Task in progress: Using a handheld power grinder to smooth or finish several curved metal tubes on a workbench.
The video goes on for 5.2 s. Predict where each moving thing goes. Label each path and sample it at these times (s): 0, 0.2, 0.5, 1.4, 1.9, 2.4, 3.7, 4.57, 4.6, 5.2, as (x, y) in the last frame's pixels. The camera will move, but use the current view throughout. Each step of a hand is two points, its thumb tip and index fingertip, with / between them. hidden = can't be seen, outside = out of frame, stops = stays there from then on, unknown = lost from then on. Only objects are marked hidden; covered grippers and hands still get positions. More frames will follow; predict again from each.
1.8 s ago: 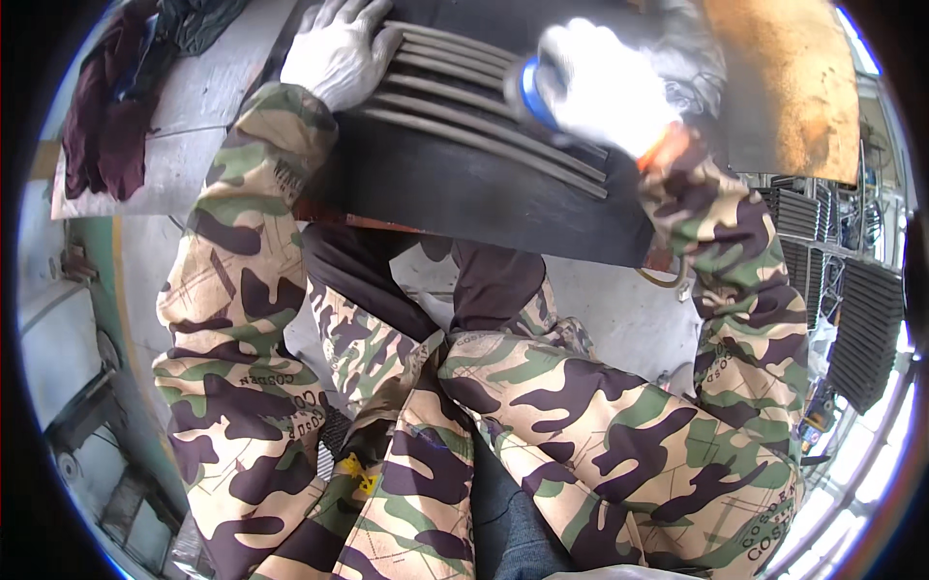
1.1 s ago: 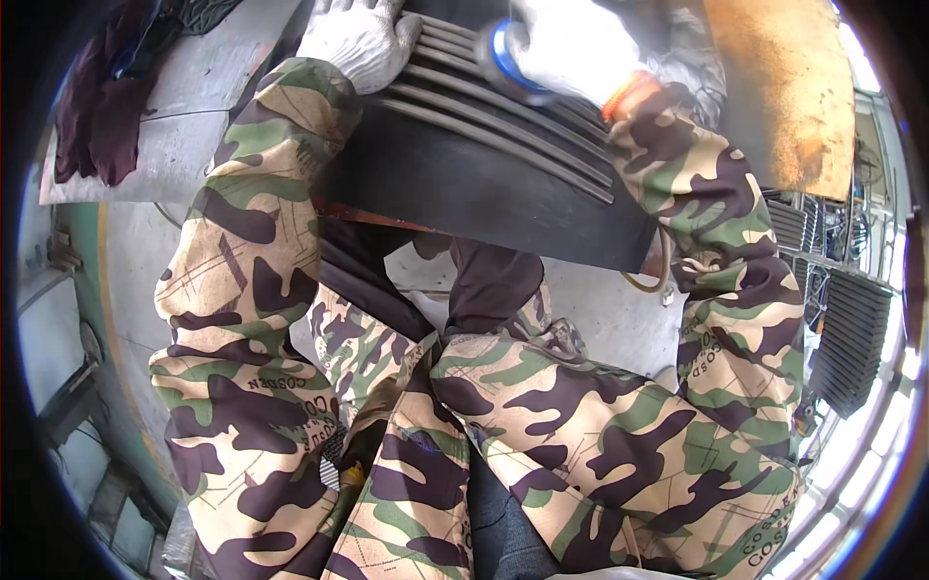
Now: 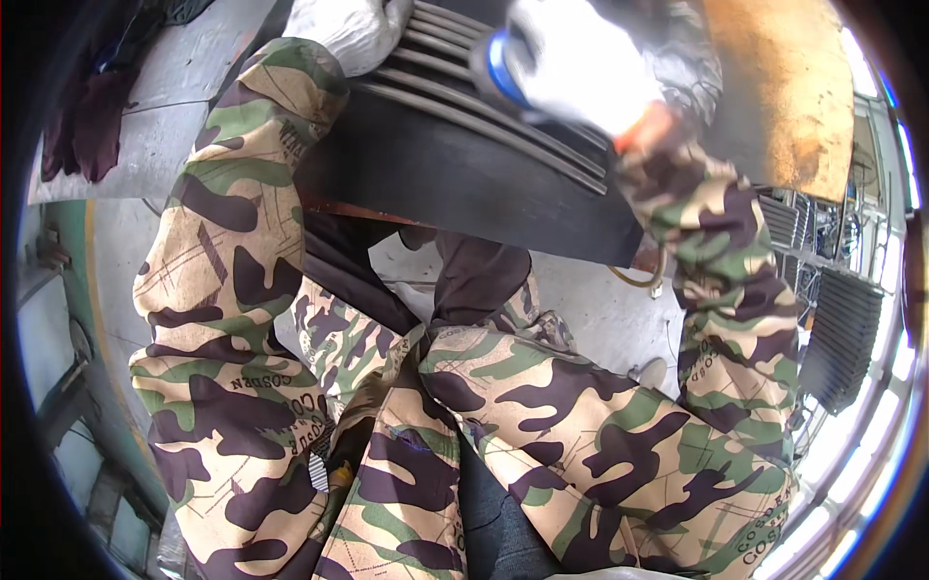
blue and orange handheld grinder: (514, 70) (525, 47) (551, 55) (655, 86) (678, 92) (679, 110) (558, 7) (510, 43) (535, 31) (490, 78)
bunch of curved metal tubes: (457, 72) (460, 70) (463, 68) (469, 72) (469, 71) (469, 74) (483, 60) (477, 58) (490, 51) (469, 76)
right hand: (522, 31)/(534, 20) (523, 17)/(536, 7) (526, 25)/(539, 14) (585, 47)/(599, 42) (595, 47)/(605, 38) (597, 57)/(610, 48) outside (553, 17)/(563, 4) (566, 9)/outside (535, 39)/(542, 22)

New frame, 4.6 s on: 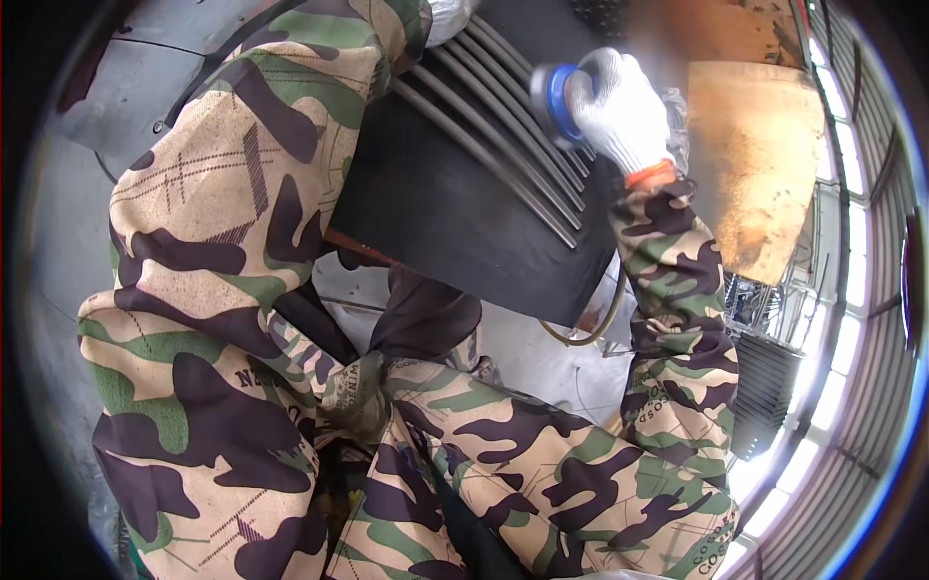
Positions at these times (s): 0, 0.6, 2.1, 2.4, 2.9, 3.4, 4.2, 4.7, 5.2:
blue and orange handheld grinder: (569, 103) (523, 132) (667, 212) (667, 212) (667, 212) (667, 212) (667, 212) (633, 213) (644, 192)
bunch of curved metal tubes: (486, 101) (459, 120) (424, 133) (423, 141) (427, 140) (425, 134) (449, 127) stops
left hand: outside (420, 24)/outside (340, 137)/(357, 54) (317, 151)/(339, 68) (321, 139)/(340, 73) (322, 85)/(339, 66) (338, 145)/(362, 47) (349, 141)/(364, 49) (383, 139)/(379, 58)
right hand: (569, 82)/(580, 72) (533, 102)/(543, 87) (483, 202)/(500, 147) (494, 204)/(509, 147) (502, 200)/(511, 156) (522, 152)/(530, 140) (524, 162)/(550, 122) (611, 184)/(629, 164) (634, 172)/(646, 159)

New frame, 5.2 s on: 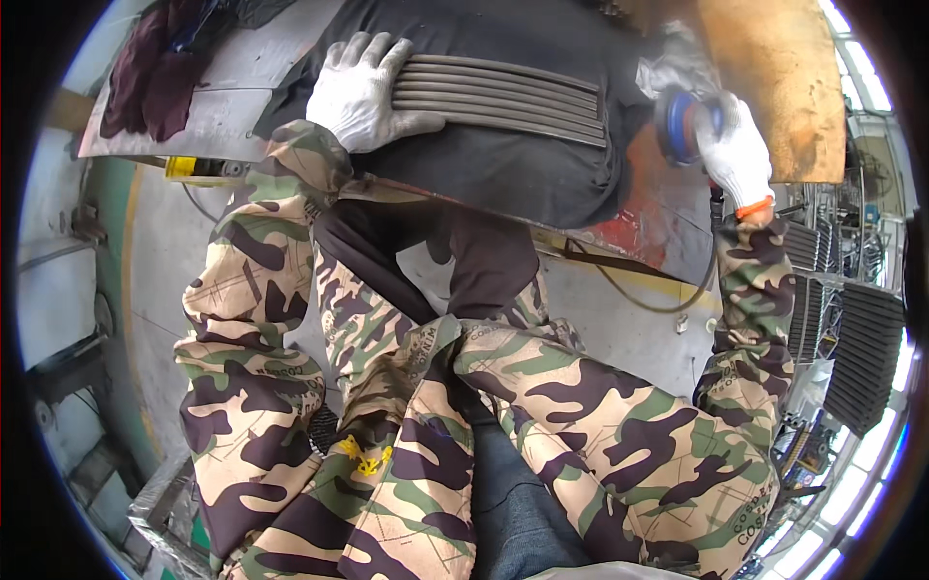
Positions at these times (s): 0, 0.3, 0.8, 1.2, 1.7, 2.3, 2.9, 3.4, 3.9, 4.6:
blue and orange handheld grinder: (692, 128) (555, 110) (520, 89) (515, 79) (483, 78) (468, 89) (477, 95) (486, 94) (515, 96) (549, 108)
bunch of curved metal tubes: (476, 94) (474, 94) (461, 97) (460, 95) (426, 96) (417, 100) (428, 105) (429, 105) (442, 122) (443, 117)
left hand: (420, 118)/(394, 45) (425, 104)/(394, 47) (435, 73)/(396, 22) (427, 73)/(390, 25) (397, 75)/(384, 45) (381, 74)/(365, 39) (412, 81)/(398, 47) (408, 77)/(390, 41) (410, 108)/(391, 71) (402, 91)/(383, 56)
right hand: (681, 108)/(692, 92) (551, 91)/(559, 72) (534, 54)/(540, 40) (524, 58)/(528, 47) (469, 62)/(471, 51) (450, 72)/(451, 56) (479, 71)/(490, 63) (486, 74)/(499, 66) (507, 67)/(517, 60) (544, 84)/(553, 76)

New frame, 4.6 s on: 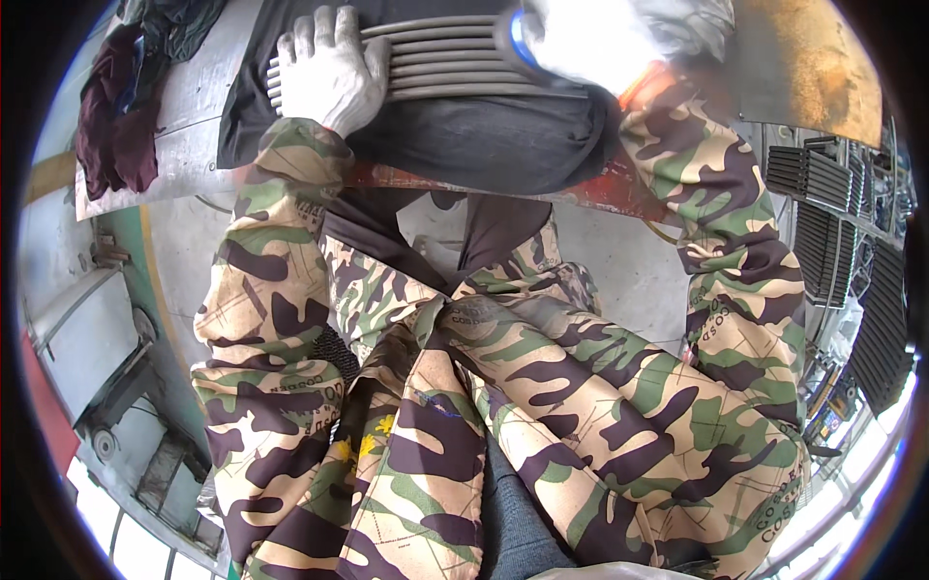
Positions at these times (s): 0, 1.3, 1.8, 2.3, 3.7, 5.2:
blue and orange handheld grinder: (534, 41) (536, 37) (553, 64) (525, 40) (457, 37) (532, 53)
bunch of curved metal tubes: (433, 58) (424, 61) (448, 63) (437, 62) (413, 62) (427, 58)
left hand: (383, 37)/(357, 5) (373, 47)/(343, 15) (410, 51)/(381, 12) (401, 52)/(374, 14) (371, 47)/(333, 13) (359, 40)/(335, 8)
right hand: (538, 14)/(549, 5) (531, 14)/(543, 4) (552, 38)/(553, 25) (517, 18)/(520, 4) (442, 8)/outside (529, 23)/(541, 13)

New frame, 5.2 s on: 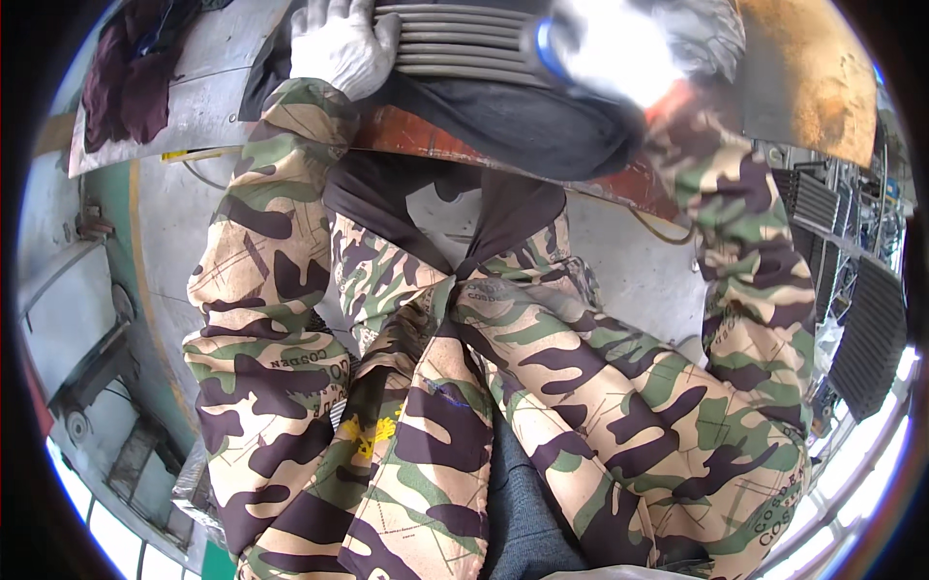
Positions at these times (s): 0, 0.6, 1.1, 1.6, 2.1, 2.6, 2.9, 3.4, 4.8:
blue and orange handheld grinder: (559, 48) (568, 64) (575, 46) (564, 43) (563, 29) (580, 59) (550, 43) (556, 41) (485, 20)
bunch of curved metal tubes: (450, 43) (464, 43) (461, 45) (469, 41) (463, 37) (478, 36) (476, 30) (470, 38) (441, 28)
left hand: (384, 18)/outside (377, 15)/outside (379, 14)/outside (412, 23)/outside (451, 20)/outside (469, 21)/outside (471, 6)/outside (440, 25)/outside outside
right hand: (560, 19)/(571, 11) (574, 35)/(587, 28) (578, 23)/(592, 16) (568, 16)/(578, 8) (568, 1)/outside (581, 29)/(598, 23) (555, 16)/(569, 8) (550, 11)/(566, 7) outside

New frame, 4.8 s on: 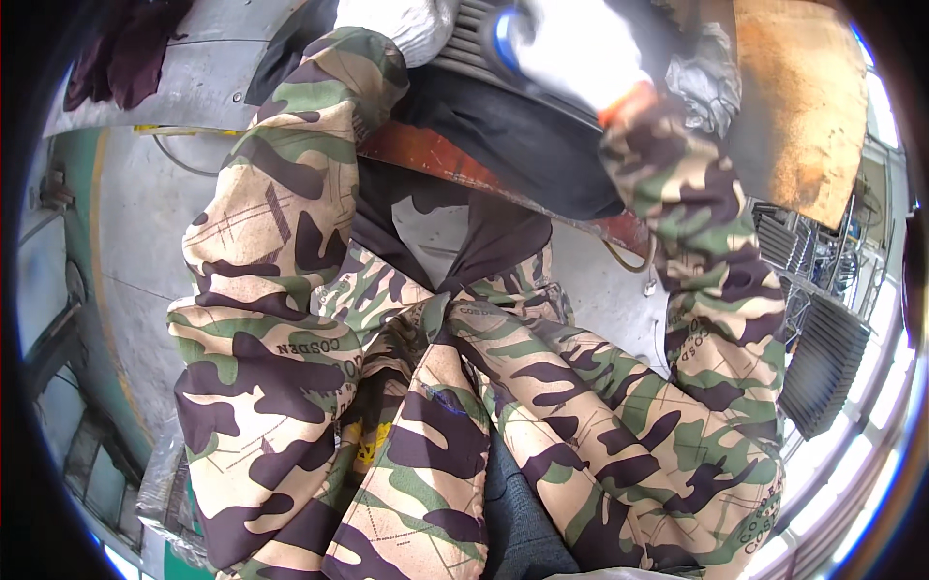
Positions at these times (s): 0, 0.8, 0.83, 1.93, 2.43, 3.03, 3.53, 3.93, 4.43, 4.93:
blue and orange handheld grinder: (520, 42) (517, 26) (517, 22) (582, 61) (609, 58) (625, 70) (576, 77) (538, 38) (516, 55) (512, 23)
bunch of curved metal tubes: (467, 41) (475, 51) (474, 50) (487, 42) (502, 50) (507, 58) (494, 62) (482, 61) (467, 55) (474, 67)
left hand: outside outside outside outside outside outside (419, 14)/outside stops
right hand: (522, 14)/(538, 7) outside outside (596, 34)/(604, 29) (622, 38)/(629, 34) (632, 52)/(641, 49) (588, 53)/(597, 48) (543, 13)/(553, 8) (524, 21)/(535, 16) outside

